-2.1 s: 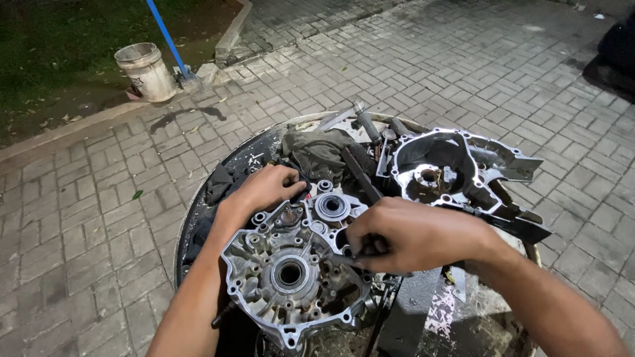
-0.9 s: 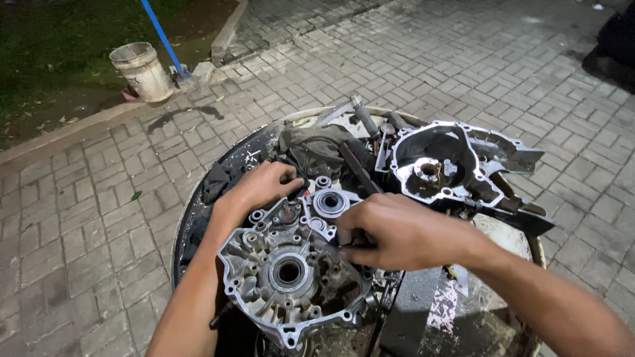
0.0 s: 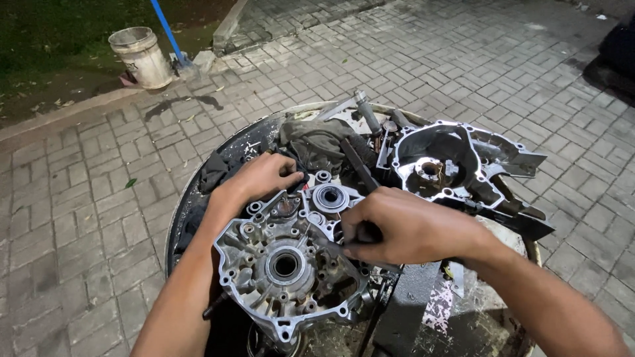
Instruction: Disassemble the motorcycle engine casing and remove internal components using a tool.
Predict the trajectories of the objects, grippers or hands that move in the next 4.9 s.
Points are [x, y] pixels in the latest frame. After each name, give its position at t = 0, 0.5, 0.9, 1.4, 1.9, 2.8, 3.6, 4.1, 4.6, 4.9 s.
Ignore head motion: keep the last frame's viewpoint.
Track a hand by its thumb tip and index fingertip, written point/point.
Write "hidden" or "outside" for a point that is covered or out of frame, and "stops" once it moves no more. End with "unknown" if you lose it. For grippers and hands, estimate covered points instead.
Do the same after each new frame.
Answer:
small flat dark grey file: [363, 257] [358, 256] [365, 258] [353, 252] [364, 253] [349, 247] [351, 250] [365, 257] [367, 258] [370, 258]

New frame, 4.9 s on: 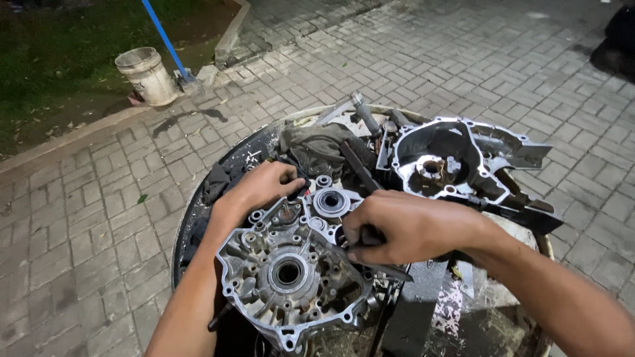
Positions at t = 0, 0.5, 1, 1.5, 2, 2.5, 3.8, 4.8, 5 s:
small flat dark grey file: [373, 265] [357, 258] [375, 262] [357, 259] [372, 262] [361, 262] [375, 269] [378, 269] [365, 259]
right hand: [356, 256]/[362, 255] [344, 250]/[353, 254] [358, 256]/[366, 259] [343, 254]/[354, 254] [357, 256]/[365, 260] [345, 255]/[356, 259] [350, 256]/[362, 260] [360, 267]/[369, 263] [353, 261]/[361, 265]

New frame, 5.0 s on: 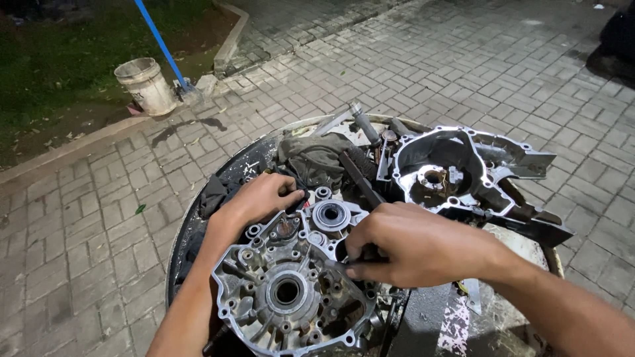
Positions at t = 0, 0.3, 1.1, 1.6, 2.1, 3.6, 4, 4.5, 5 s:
small flat dark grey file: [365, 271] [374, 273] [375, 279] [361, 275] [369, 275] [366, 277] [358, 268] [371, 269] [358, 262]
right hand: [353, 273]/[361, 277] [353, 263]/[353, 275] [360, 277]/[364, 277] [347, 274]/[363, 277] [362, 274]/[373, 278] [344, 284]/[360, 276] [342, 273]/[362, 268] [361, 272]/[372, 270] [345, 265]/[362, 261]

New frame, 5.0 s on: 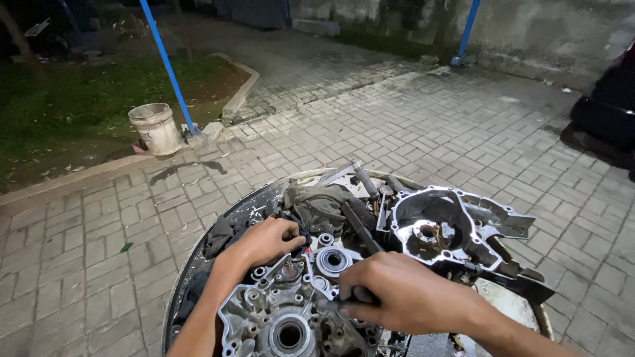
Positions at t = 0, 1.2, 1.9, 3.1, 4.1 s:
small flat dark grey file: [357, 310] [382, 274] [368, 296] [347, 327] [348, 329]
left hand: [305, 242]/[289, 250] [310, 207]/[304, 207] [303, 224]/[290, 231] [302, 248]/[283, 255] [306, 240]/[301, 232]
right hand: [345, 313]/[361, 309] [372, 281]/[370, 279] [367, 306]/[361, 303] [356, 332]/[349, 332] [359, 337]/[344, 328]

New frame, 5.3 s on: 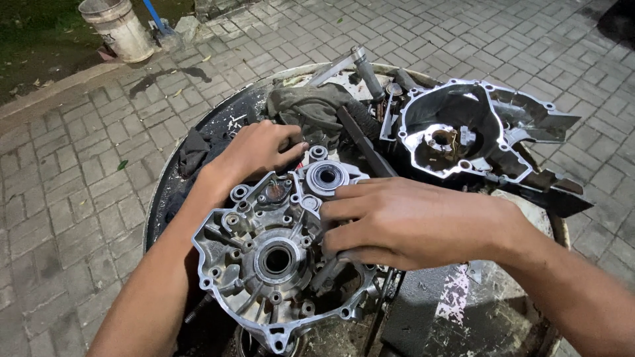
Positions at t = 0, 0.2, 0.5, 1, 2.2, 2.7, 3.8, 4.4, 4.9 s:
small flat dark grey file: [335, 260] [345, 223] [349, 224] [352, 253] [350, 260] [355, 244] [348, 239] [355, 246] [376, 239]
left hand: [305, 145]/[297, 143] [306, 145]/[300, 130] stops
right hand: [347, 266]/[336, 254] [355, 233]/[343, 231] [355, 233]/[340, 229] [360, 261]/[349, 253] [363, 259]/[352, 260] [365, 254]/[355, 251] [357, 252]/[345, 243] [346, 254]/[341, 242] [382, 240]/[348, 227]

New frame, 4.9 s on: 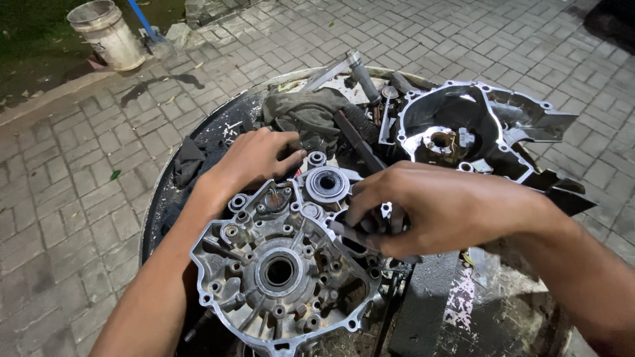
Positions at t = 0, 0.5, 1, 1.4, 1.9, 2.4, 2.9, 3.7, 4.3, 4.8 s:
small flat dark grey file: [373, 242] [352, 243] [370, 258] [354, 261] [354, 256] [347, 257] [352, 260] [370, 259] [363, 252] [376, 260]
right hand: [379, 244]/[344, 231] [359, 254]/[341, 234] [361, 266]/[342, 244] [363, 273]/[366, 267] [355, 265]/[376, 263] [344, 262]/[360, 256] [351, 259]/[363, 255] [368, 262]/[375, 258] [361, 254]/[375, 252] [364, 265]/[379, 257]

